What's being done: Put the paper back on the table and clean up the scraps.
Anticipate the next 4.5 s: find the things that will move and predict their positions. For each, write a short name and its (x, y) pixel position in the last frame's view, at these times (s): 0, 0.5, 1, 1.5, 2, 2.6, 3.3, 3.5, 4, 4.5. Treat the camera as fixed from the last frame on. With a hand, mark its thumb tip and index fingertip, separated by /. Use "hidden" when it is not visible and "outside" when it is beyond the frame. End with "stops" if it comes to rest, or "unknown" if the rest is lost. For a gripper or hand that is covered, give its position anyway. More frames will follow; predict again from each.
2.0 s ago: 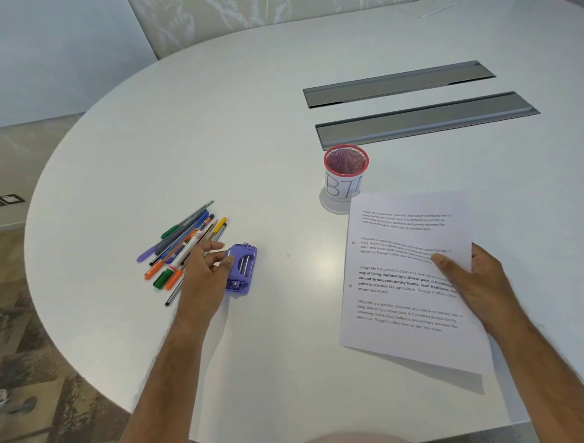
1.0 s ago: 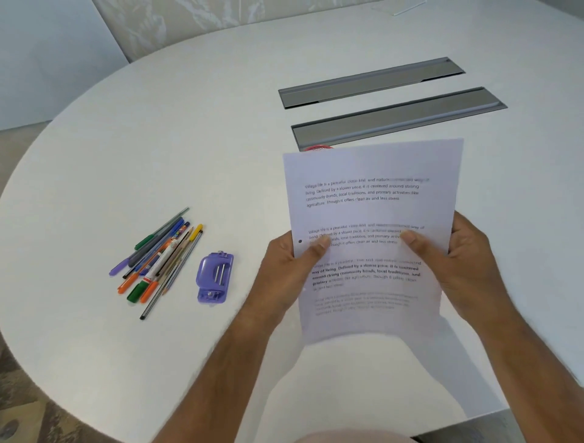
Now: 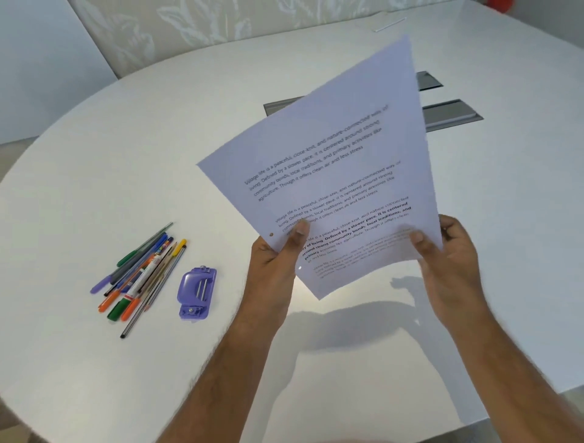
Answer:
printed white paper sheet: (333, 185) (341, 215) (354, 230) (360, 243) (360, 219) (371, 200) (352, 221) (351, 218) (321, 176) (348, 212)
left hand: (301, 218)/(302, 199) (273, 227)/(268, 206) (286, 215)/(284, 211) (297, 238)/(298, 231) (289, 227)/(284, 213) (276, 245)/(270, 233) (304, 242)/(305, 231) (301, 239)/(302, 227) (291, 224)/(283, 197) (245, 235)/(238, 226)
right hand: (415, 226)/(425, 218) (418, 232)/(423, 211) (428, 216)/(437, 204) (413, 245)/(420, 234) (425, 224)/(449, 210) (409, 209)/(421, 188) (386, 230)/(390, 214) (389, 229)/(394, 212) (386, 235)/(388, 208) (422, 210)/(426, 197)

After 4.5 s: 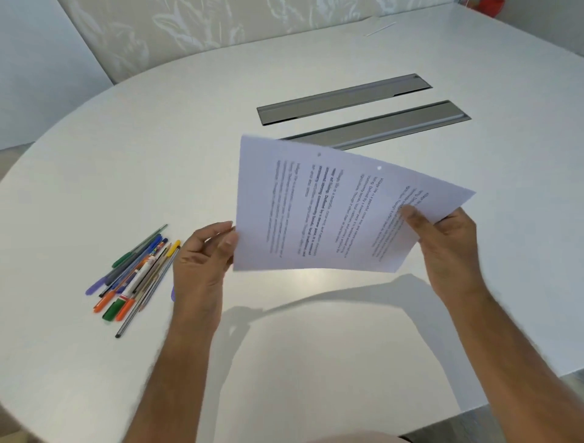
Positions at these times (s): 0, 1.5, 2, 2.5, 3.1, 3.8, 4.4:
printed white paper sheet: (333, 208) (336, 225) (369, 237) (417, 266) (417, 270) (399, 266) (399, 266)
left hand: (234, 233)/(228, 224) (316, 241)/(312, 225) (335, 244)/(332, 226) (359, 285)/(355, 263) (369, 302)/(368, 276) (286, 271)/(287, 265) (239, 281)/(236, 264)
right hand: (407, 206)/(411, 193) (382, 238)/(385, 229) (421, 227)/(427, 212) (443, 235)/(452, 217) (428, 241)/(454, 216) (358, 248)/(358, 239) (271, 276)/(269, 271)

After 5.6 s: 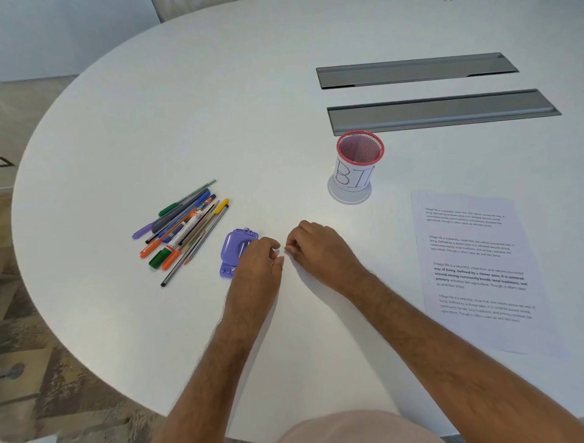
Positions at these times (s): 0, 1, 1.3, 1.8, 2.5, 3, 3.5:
tiny white paper scraps: (282, 251) (373, 162) (367, 159) (358, 155) hidden hidden hidden
left hand: (275, 259)/(272, 249) (308, 217)/(311, 209) (328, 167)/(329, 162) (344, 137)/(346, 139) (344, 134)/(344, 134) (347, 140)/(341, 140) (339, 142)/(343, 138)
right hand: (290, 242)/(293, 243) (375, 167)/(383, 166) (373, 142)/(374, 135) (369, 141)/(362, 137) (368, 137)/(369, 132) (363, 140)/(368, 137) (375, 133)/(365, 129)

